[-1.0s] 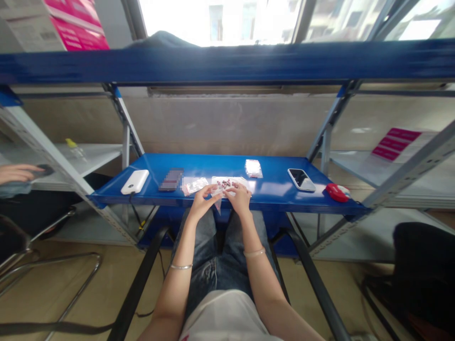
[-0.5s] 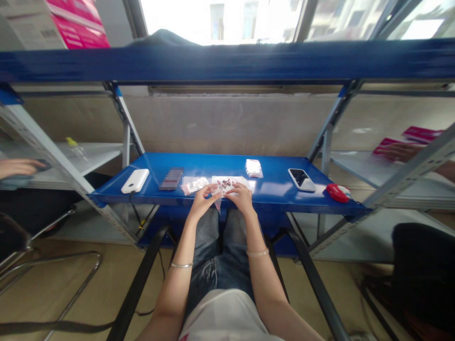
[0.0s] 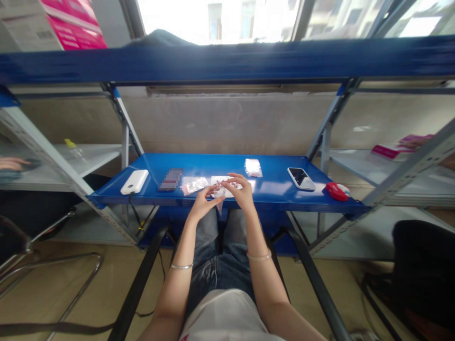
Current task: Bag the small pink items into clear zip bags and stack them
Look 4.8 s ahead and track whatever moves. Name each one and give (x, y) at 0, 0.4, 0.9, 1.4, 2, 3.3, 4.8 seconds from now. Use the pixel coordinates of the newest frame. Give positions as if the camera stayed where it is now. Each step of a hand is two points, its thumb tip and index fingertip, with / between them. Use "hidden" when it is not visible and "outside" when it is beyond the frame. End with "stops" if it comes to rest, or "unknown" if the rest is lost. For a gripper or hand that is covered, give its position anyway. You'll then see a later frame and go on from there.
left hand: (224, 197)/(220, 186) (221, 195)/(218, 185) (221, 194)/(218, 185) (222, 195)/(219, 186) (223, 194)/(217, 184) (214, 186)/(212, 187) (218, 187)/(217, 186)
right hand: (223, 182)/(225, 184) (235, 185)/(234, 182) (240, 188)/(240, 187) (242, 186)/(241, 186) (221, 186)/(220, 185) (228, 184)/(229, 186) (222, 185)/(222, 187)

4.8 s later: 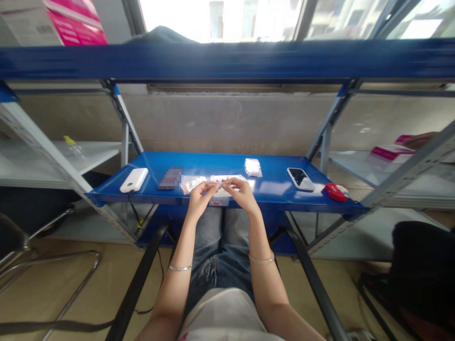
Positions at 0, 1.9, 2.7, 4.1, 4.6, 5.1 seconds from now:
clear zip bag: (220, 195) (254, 167) stops
clear zip bag: hidden hidden (189, 186) (218, 190) stops
left hand: (217, 186)/(217, 185) (249, 175)/(251, 166) (191, 190)/(185, 183) (222, 186)/(222, 184) (218, 181)/(219, 184) (218, 181)/(219, 183)
right hand: (222, 185)/(222, 186) (255, 174)/(264, 166) (255, 171)/(262, 166) (221, 180)/(222, 188) stops

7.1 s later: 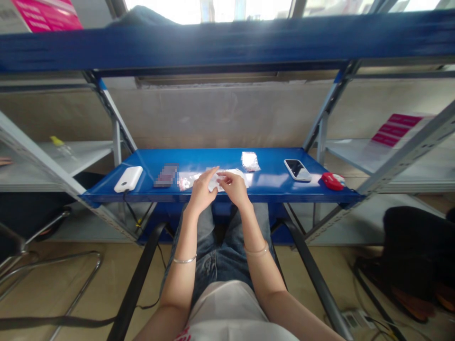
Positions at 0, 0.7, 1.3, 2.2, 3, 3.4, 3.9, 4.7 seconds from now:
left hand: (217, 187)/(222, 169) (226, 192)/(221, 174) (213, 181)/(208, 175) (218, 182)/(215, 176) (217, 183)/(214, 176) (222, 185)/(220, 178) (220, 183)/(217, 176) (219, 183)/(216, 176)
right hand: (219, 181)/(216, 175) (222, 181)/(216, 178) (222, 183)/(222, 183) (236, 181)/(235, 175) (238, 175)/(238, 176) (222, 175)/(221, 177) (235, 180)/(239, 177) (238, 179)/(239, 179)

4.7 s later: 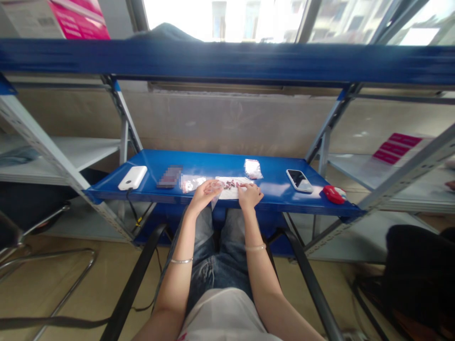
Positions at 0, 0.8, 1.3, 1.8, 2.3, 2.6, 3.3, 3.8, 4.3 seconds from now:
right hand: (241, 186)/(241, 186) (241, 180)/(241, 180) (238, 181)/(236, 180) (240, 185)/(241, 186) (241, 178)/(241, 179) (225, 181)/(225, 183) (244, 190)/(242, 182) (242, 187)/(243, 186) (244, 187)/(244, 186)

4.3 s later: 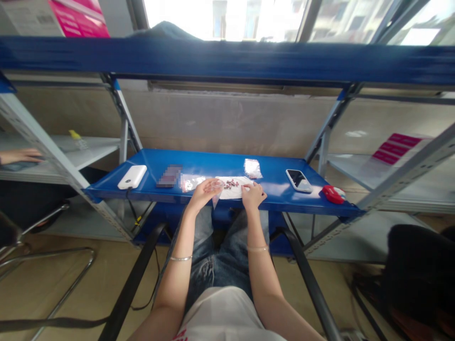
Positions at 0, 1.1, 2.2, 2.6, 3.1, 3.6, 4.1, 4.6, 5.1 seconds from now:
left hand: (223, 188)/(220, 180) (223, 191)/(220, 181) (221, 188)/(217, 181) (222, 188)/(219, 181) (221, 184)/(215, 179) (216, 182)/(214, 183) stops
right hand: (244, 187)/(243, 186) (223, 179)/(221, 180) (230, 184)/(228, 185) (222, 178)/(221, 179) (214, 196)/(218, 176) (223, 186)/(222, 183) (225, 181)/(225, 183) stops

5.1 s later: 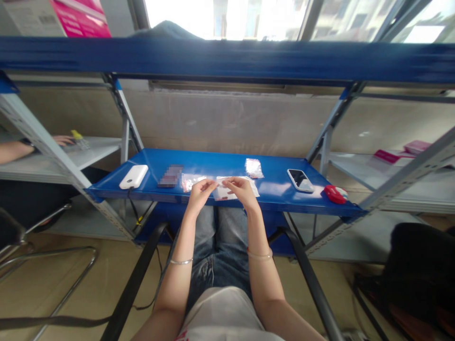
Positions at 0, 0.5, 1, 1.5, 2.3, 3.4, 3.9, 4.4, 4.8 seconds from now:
clear zip bag: (224, 189) (224, 190) (224, 191) (224, 193) (221, 194) (246, 173) (253, 166) stops
left hand: (218, 183)/(216, 183) (220, 182)/(220, 184) (220, 184)/(221, 185) (221, 183)/(222, 186) (221, 183)/(222, 187) (218, 193)/(218, 189) (213, 189)/(214, 187) (191, 188)/(185, 186) (186, 188)/(186, 186)

